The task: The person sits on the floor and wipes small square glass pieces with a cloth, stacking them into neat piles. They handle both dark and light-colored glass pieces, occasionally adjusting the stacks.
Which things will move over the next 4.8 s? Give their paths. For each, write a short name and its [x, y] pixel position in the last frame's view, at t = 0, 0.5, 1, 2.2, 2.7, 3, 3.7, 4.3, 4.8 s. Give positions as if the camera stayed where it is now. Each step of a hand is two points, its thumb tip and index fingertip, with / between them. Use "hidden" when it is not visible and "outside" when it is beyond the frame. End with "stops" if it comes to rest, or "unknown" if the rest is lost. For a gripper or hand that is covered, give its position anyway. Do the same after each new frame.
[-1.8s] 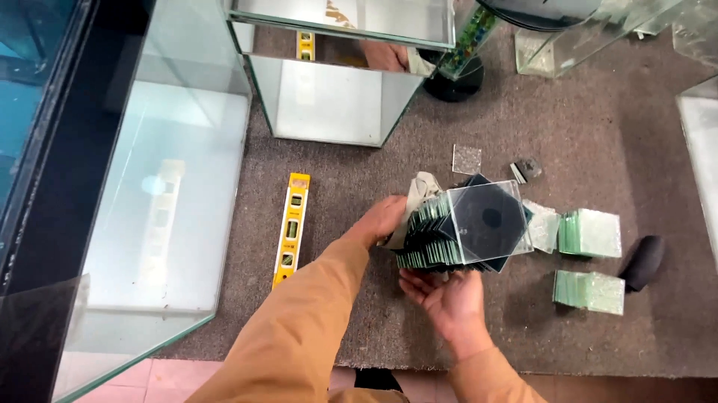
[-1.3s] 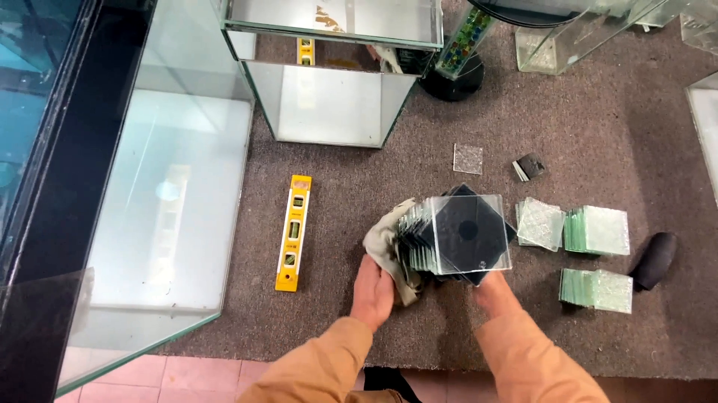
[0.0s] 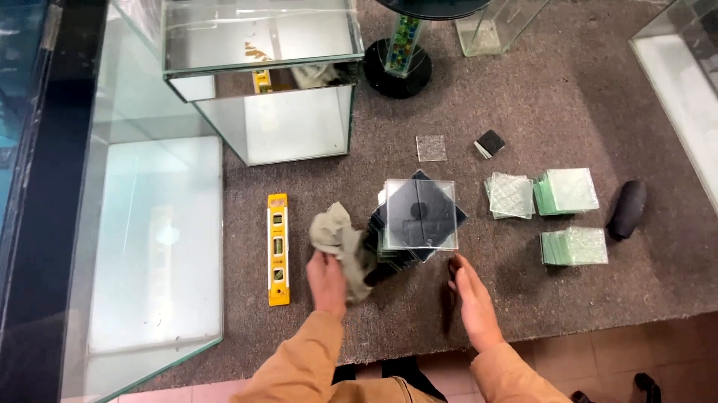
column of stacked glass squares: [413, 222] [413, 222] [413, 222] [434, 217] [415, 219] [401, 221] [395, 218] [412, 221] [429, 217]
gray-beige cloth: [341, 241] [369, 199] [373, 194] [409, 174] [407, 180] [398, 268] [398, 268] [398, 268] hidden
left hand: [334, 254]/[343, 248] [364, 215]/[357, 192] [399, 249]/[360, 204] [407, 191]/[401, 180] [385, 186]/[398, 187] [374, 178]/[396, 192] [384, 189]/[398, 191] [394, 175]/[408, 192] [422, 168]/[407, 172]
right hand: [463, 270]/[456, 254] [459, 278]/[453, 263] [445, 283]/[462, 250] [475, 218]/[448, 200] [484, 211]/[445, 193] [460, 210]/[430, 197] [437, 230]/[425, 217] [474, 192]/[448, 161] [463, 198]/[440, 174]

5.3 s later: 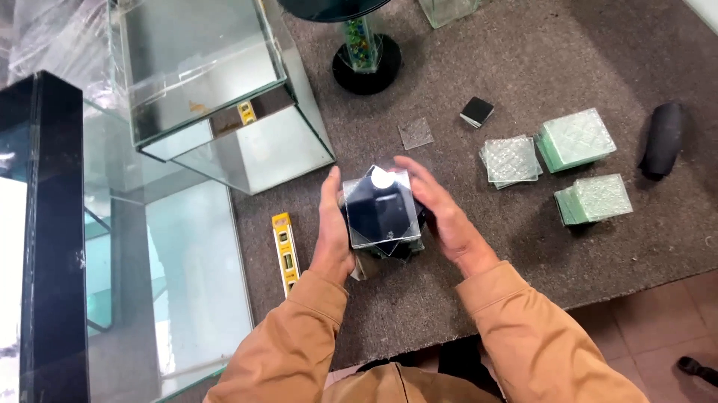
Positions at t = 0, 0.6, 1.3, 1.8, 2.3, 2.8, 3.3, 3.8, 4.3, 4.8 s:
column of stacked glass squares: [383, 215] [400, 211] [384, 214] [386, 211] [393, 206] [402, 196] [408, 183] [405, 206] [407, 225] [413, 225]
gray-beige cloth: hidden [329, 253] [301, 254] stops
left hand: [336, 171]/[370, 184] [314, 251]/[315, 240] [334, 223]/[350, 192] [343, 217]/[362, 198] [364, 214]/[366, 200] [359, 192]/[364, 163] [369, 131]/[388, 144] [357, 142]/[368, 174] [364, 185]/[394, 200] [376, 194]/[378, 216]
right hand: [408, 185]/[391, 159] [452, 276]/[454, 256] [372, 267]/[430, 211] [371, 252]/[419, 198] [383, 247]/[418, 189] [397, 224]/[428, 174] [423, 181]/[430, 150] [409, 157]/[405, 155] [405, 172]/[394, 192] [416, 171]/[422, 184]

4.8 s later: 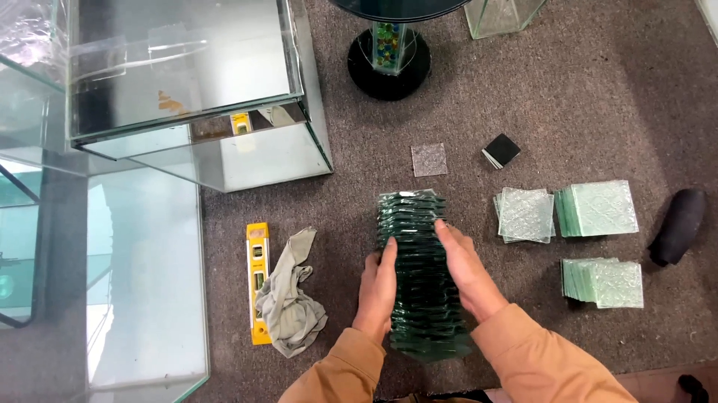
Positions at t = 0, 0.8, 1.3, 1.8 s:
left hand: [387, 239]/[380, 252] [434, 335]/[380, 270] [414, 321]/[370, 267] [398, 205]/[387, 188]
right hand: [439, 221]/[437, 227] [446, 311]/[456, 295] [458, 314]/[458, 296] [467, 282]/[461, 261]

